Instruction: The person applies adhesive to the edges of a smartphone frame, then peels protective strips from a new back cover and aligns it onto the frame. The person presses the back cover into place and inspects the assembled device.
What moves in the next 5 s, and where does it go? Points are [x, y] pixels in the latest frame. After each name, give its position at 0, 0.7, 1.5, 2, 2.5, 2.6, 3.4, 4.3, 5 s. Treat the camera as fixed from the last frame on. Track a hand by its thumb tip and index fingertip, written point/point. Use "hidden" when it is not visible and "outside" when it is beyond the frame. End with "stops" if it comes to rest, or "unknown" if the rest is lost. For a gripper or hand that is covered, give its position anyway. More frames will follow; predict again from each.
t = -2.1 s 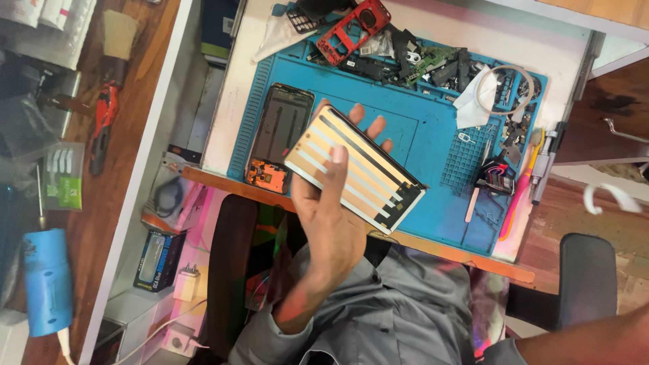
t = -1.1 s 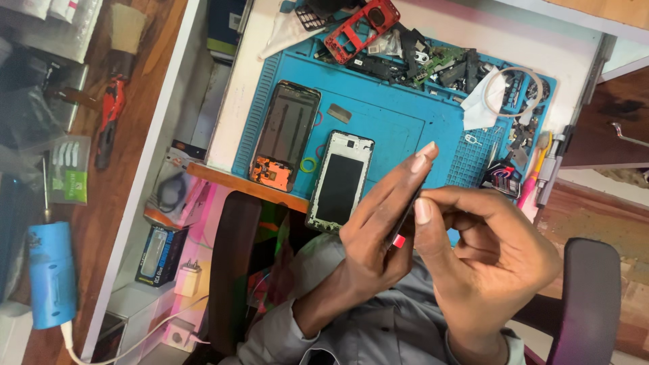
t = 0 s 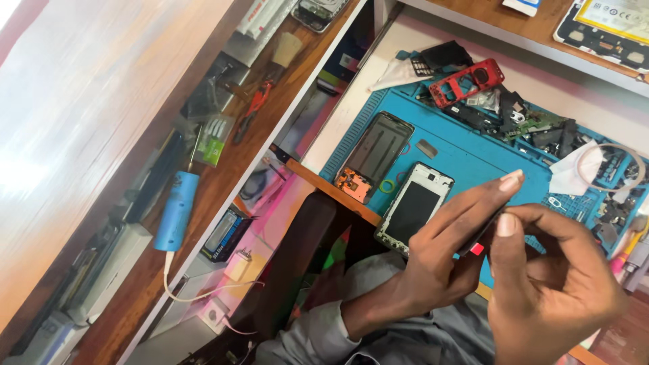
phone display panel with striped copper back: [486, 229] [447, 207] [446, 217] [451, 229] [454, 233] [453, 233] [452, 233] [442, 227] [463, 233]
left hand: [486, 228]/[502, 190] [460, 210]/[467, 166] [460, 211]/[462, 168] [474, 222]/[470, 180] [469, 224]/[475, 185] [465, 223]/[472, 185] [470, 226]/[474, 188] [447, 214]/[461, 181] [468, 232]/[474, 190]
right hand: [509, 222]/[523, 213] [466, 201]/[479, 192] [463, 207]/[477, 195] [459, 216]/[485, 214] [461, 211]/[483, 209] [461, 211]/[480, 208] [463, 216]/[483, 216] [458, 220]/[480, 209] [470, 220]/[484, 211]

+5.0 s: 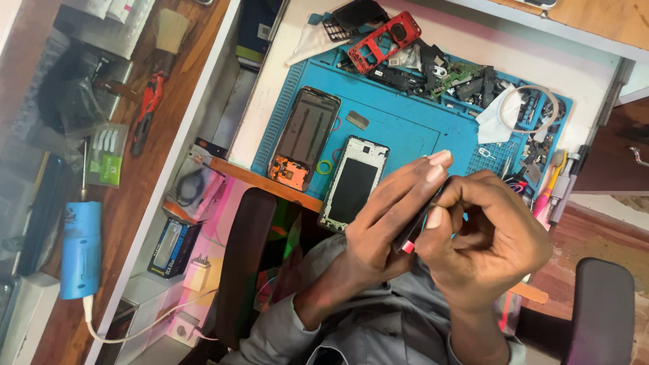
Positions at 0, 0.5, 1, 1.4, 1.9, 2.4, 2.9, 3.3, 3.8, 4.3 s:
phone display panel with striped copper back: [424, 214] [405, 195] [376, 161] [369, 153] [381, 156] [396, 164] [448, 190] [442, 181] [425, 174] [429, 171]
white adhesive liner strip: hidden [426, 195] [453, 212] outside hidden hidden hidden hidden hidden hidden
white adhesive liner strip: hidden [398, 197] [367, 165] [360, 157] [369, 161] [387, 168] [439, 195] [439, 187] [434, 183] [428, 178]
white adhesive liner strip: hidden [389, 205] [360, 174] [353, 167] [362, 170] [379, 176] [435, 209] [440, 199] [435, 193] [430, 187]
left hand: [431, 212]/[432, 168] [403, 206]/[389, 133] [351, 153]/[325, 94] [338, 143]/[314, 90] [351, 142]/[333, 84] [343, 139]/[353, 78] [441, 239]/[386, 88] [446, 229]/[413, 107] [421, 213]/[424, 141] [419, 223]/[425, 136]
right hand: [429, 201]/[444, 190] [436, 202]/[449, 204] [507, 244]/[506, 235] outside [647, 189]/outside [435, 224]/[435, 177] [523, 237]/[502, 173] [521, 198]/[532, 187] [414, 215]/[428, 192] [409, 213]/[430, 195]

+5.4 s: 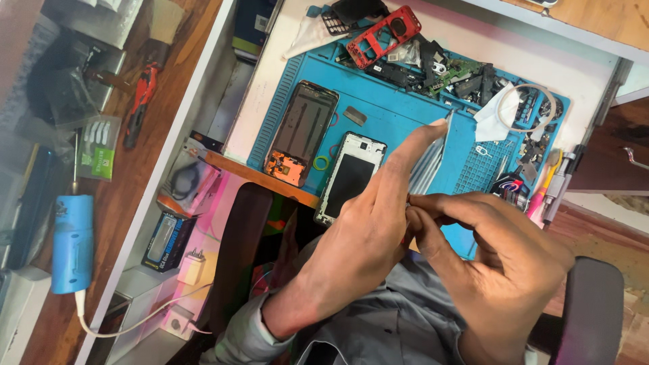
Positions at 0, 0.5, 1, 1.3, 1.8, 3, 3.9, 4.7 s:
white adhesive liner strip: hidden hidden [428, 177] hidden hidden [417, 181] [441, 183] [433, 182]
left hand: [407, 216]/[422, 131] [405, 214]/[423, 125] [410, 209]/[412, 130] [406, 211]/[414, 121] [405, 211]/[421, 125] [433, 209]/[368, 104] [425, 208]/[427, 139] [429, 198]/[420, 134]
right hand: [416, 211]/[432, 190] [415, 206]/[429, 189] [414, 207]/[425, 188] [414, 215]/[430, 194] [392, 206]/[430, 190] unknown

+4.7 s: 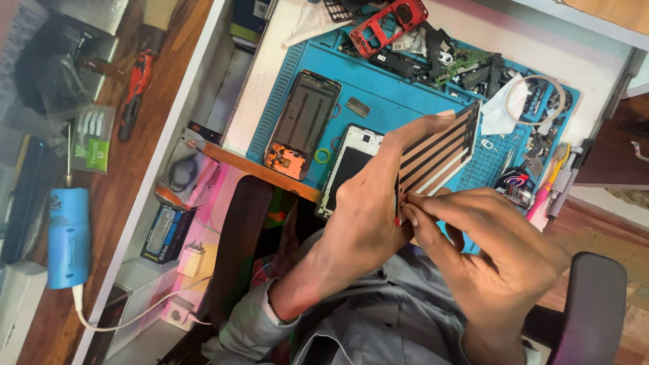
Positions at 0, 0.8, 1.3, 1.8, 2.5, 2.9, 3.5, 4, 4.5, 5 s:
phone display panel with striped copper back: [437, 156] [434, 155] [423, 153] [422, 154] [417, 153] [418, 154] [419, 167] [432, 171] [452, 176] [444, 158]
white adhesive liner strip: [438, 174] [435, 173] hidden hidden hidden hidden [518, 183] hidden hidden hidden
left hand: [433, 192]/[426, 124] [419, 192]/[420, 122] [410, 193]/[423, 123] [397, 204]/[422, 125] [400, 189]/[417, 123] [403, 203]/[410, 125] [436, 208]/[384, 123] [445, 222]/[385, 114] [463, 219]/[422, 124] [440, 177]/[437, 139]
right hand: [413, 206]/[430, 196] [407, 201]/[426, 190] [395, 209]/[427, 204] [376, 206]/[413, 189] [378, 200]/[413, 194] [384, 203]/[414, 186] [579, 197]/[585, 191] outside [546, 180]/[551, 172] [426, 234]/[439, 218]

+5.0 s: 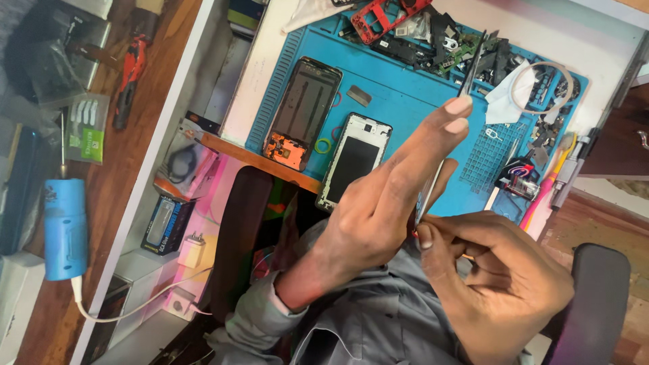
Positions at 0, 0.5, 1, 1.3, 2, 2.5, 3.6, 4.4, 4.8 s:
phone display panel with striped copper back: [446, 147] [451, 139] [455, 130] [449, 127] [444, 115] [466, 114] [460, 107] [419, 115] [425, 113]
left hand: [442, 166]/[440, 126] [442, 156]/[445, 122] [455, 163]/[435, 126] [449, 163]/[425, 124] [443, 150]/[423, 123] [432, 182]/[425, 172] [423, 185]/[408, 194] [421, 160]/[387, 154] [423, 156]/[394, 148]
right hand: [427, 226]/[441, 210] [422, 226]/[438, 209] [421, 229]/[438, 214] [414, 228]/[433, 212] [411, 224]/[428, 211] [385, 227]/[428, 219] [389, 220]/[420, 212] [388, 217]/[405, 205] [393, 218]/[408, 203]

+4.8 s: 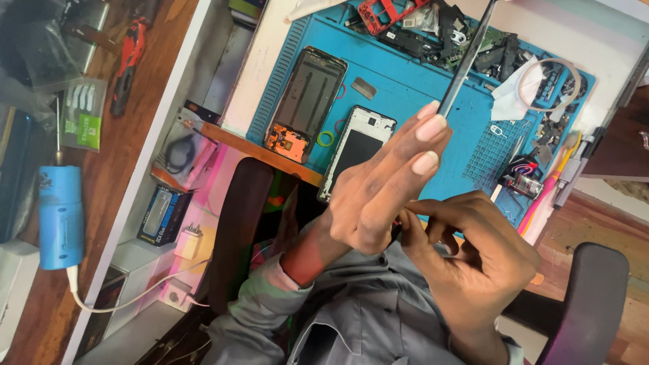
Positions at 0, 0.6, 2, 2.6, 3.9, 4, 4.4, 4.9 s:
phone display panel with striped copper back: [445, 107] [439, 110] [433, 115] [445, 119] stops
left hand: [438, 152]/[412, 144] [445, 139]/[412, 139] [446, 136]/[410, 115] [427, 144]/[442, 119] [430, 142]/[436, 117] [431, 141]/[437, 117] [428, 141]/[434, 118] [424, 152]/[436, 123]
right hand: [402, 214]/[418, 200] [407, 215]/[421, 199] [413, 211]/[426, 195] [415, 213]/[429, 197] [412, 213]/[427, 194] [414, 210]/[427, 194] [415, 217]/[423, 196] [410, 209]/[424, 194]

